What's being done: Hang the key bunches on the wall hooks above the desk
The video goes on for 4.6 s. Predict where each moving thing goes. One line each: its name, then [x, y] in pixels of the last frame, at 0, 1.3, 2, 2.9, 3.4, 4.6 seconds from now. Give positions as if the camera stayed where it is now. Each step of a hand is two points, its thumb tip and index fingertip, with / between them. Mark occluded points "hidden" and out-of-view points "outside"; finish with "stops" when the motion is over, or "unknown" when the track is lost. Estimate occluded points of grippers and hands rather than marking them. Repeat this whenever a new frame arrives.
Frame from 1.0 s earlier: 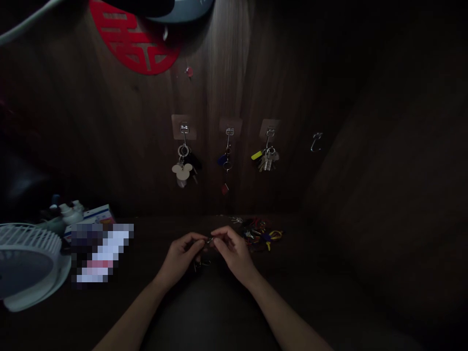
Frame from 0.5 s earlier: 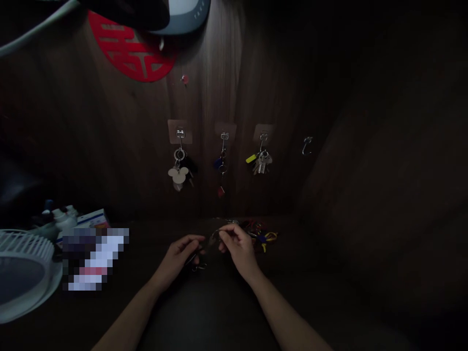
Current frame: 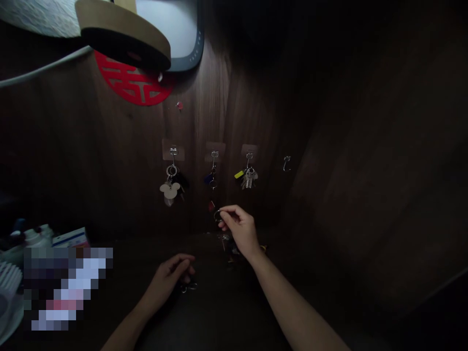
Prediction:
key bunch with red tag: [224, 230] [213, 192] stops
key bunch with blue fob and clasp: [187, 286] [187, 286] [183, 287] [187, 276] [195, 268] [198, 267]
left hand: [190, 260]/[195, 261] [185, 257]/[189, 259] [179, 256]/[182, 256] [181, 262]/[187, 261] [192, 268]/[198, 263] [196, 262]/[201, 271]
right hand: [221, 212]/[220, 213] [222, 181]/[222, 178] [195, 289]/[191, 282] [199, 272]/[195, 270] [199, 262]/[199, 261] [199, 260]/[198, 259]

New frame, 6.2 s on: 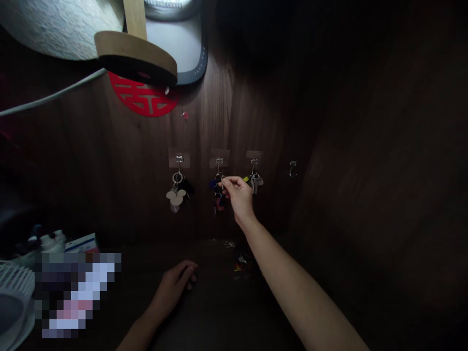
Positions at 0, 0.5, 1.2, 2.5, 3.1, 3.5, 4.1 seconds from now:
key bunch with yellow cord and brown strap: [241, 264] [241, 264] [241, 264] [232, 287] [208, 304] [207, 303] [210, 306]
left hand: [197, 266]/[199, 270] [195, 265]/[198, 269] [194, 268]/[198, 270] [195, 272]/[200, 271] [200, 290]/[212, 282] [188, 274]/[193, 270] [204, 287]/[216, 289]
right hand: [223, 179]/[224, 181] [218, 174]/[221, 177] [230, 198]/[228, 196] [239, 263]/[231, 264] [235, 263]/[225, 251] [239, 262]/[233, 252] [245, 262]/[235, 264]

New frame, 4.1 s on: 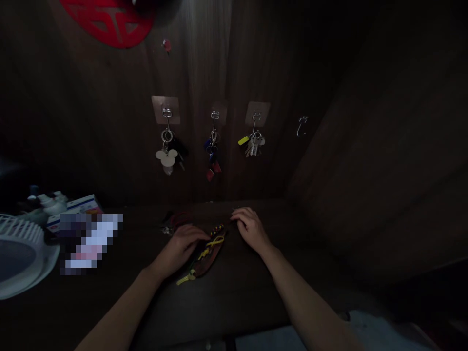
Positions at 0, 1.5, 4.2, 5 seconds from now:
keys on dark strap: hidden hidden [298, 167] [294, 148]
key bunch with yellow cord and brown strap: [205, 253] [208, 241] [212, 239] [212, 239]
left hand: [199, 239]/[211, 241] [171, 223]/[180, 215] unknown
right hand: [240, 220]/[230, 222] [224, 232]/[224, 234] [301, 158]/[300, 163] [295, 142]/[297, 145]

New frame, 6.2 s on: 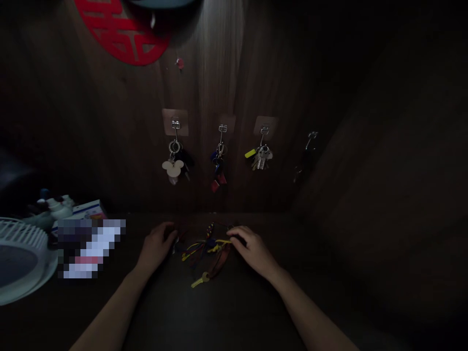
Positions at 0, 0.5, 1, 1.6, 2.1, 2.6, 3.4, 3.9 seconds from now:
keys on short red cord: [176, 244] [172, 241] [171, 246] [175, 245] [175, 248] [181, 246] [204, 244] [200, 238]
keys on red lanyard: hidden hidden [164, 253] [167, 280] stops
key bunch with yellow cord and brown strap: [211, 252] [216, 250] [226, 245] [227, 246] [226, 246] [221, 251] [235, 241] [235, 241]
left hand: [175, 230]/[176, 226] [167, 222]/[171, 228] [167, 225]/[166, 246] [176, 232]/[178, 229] [177, 232]/[177, 236] [186, 232]/[187, 237] [202, 244]/[202, 233] [193, 235]/[190, 229]
right hand: [233, 238]/[227, 236] [234, 243]/[230, 245] [243, 236]/[239, 237] [243, 234]/[239, 237] [244, 232]/[238, 232] [228, 238]/[222, 239] [199, 250]/[199, 248] [203, 241]/[200, 240]

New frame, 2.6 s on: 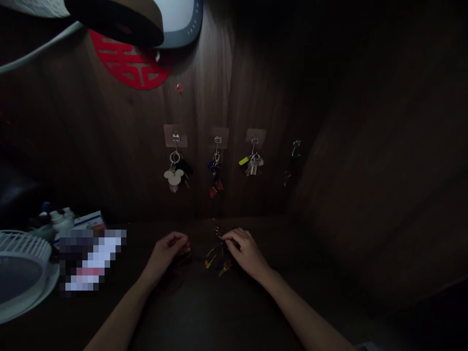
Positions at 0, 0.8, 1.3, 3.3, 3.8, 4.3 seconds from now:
keys on short red cord: [183, 251] [205, 247] [201, 242] [293, 170] [289, 173] [289, 173]
key bunch with yellow cord and brown strap: [221, 253] [234, 241] stops
left hand: [188, 237]/[188, 242] [203, 247]/[203, 237] [195, 238]/[191, 233] unknown
right hand: [227, 240]/[221, 242] [201, 252]/[201, 251] [204, 243]/[201, 244] [294, 160]/[291, 167] [283, 185]/[281, 186] [253, 215]/[250, 218]

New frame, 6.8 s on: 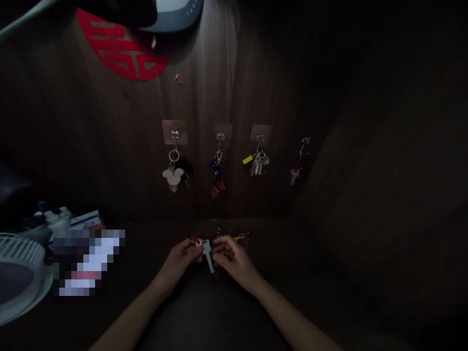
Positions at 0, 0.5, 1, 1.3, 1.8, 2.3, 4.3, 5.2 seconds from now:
keys on red lanyard: [204, 250] [205, 246] [204, 249] [203, 248] [208, 250] [215, 255] [298, 169] [299, 169]
left hand: [204, 247]/[205, 247] [206, 248]/[208, 247] [205, 254]/[211, 239] [205, 248]/[210, 236] [208, 255]/[216, 249] [210, 264]/[214, 246] [212, 261]/[217, 258] [207, 256]/[209, 252]
right hand: [213, 256]/[214, 245] [216, 252]/[217, 244] [213, 251]/[218, 247] [212, 252]/[218, 252] [218, 257]/[210, 250] [227, 246]/[228, 252] [296, 163]/[299, 162] [270, 218]/[271, 210]

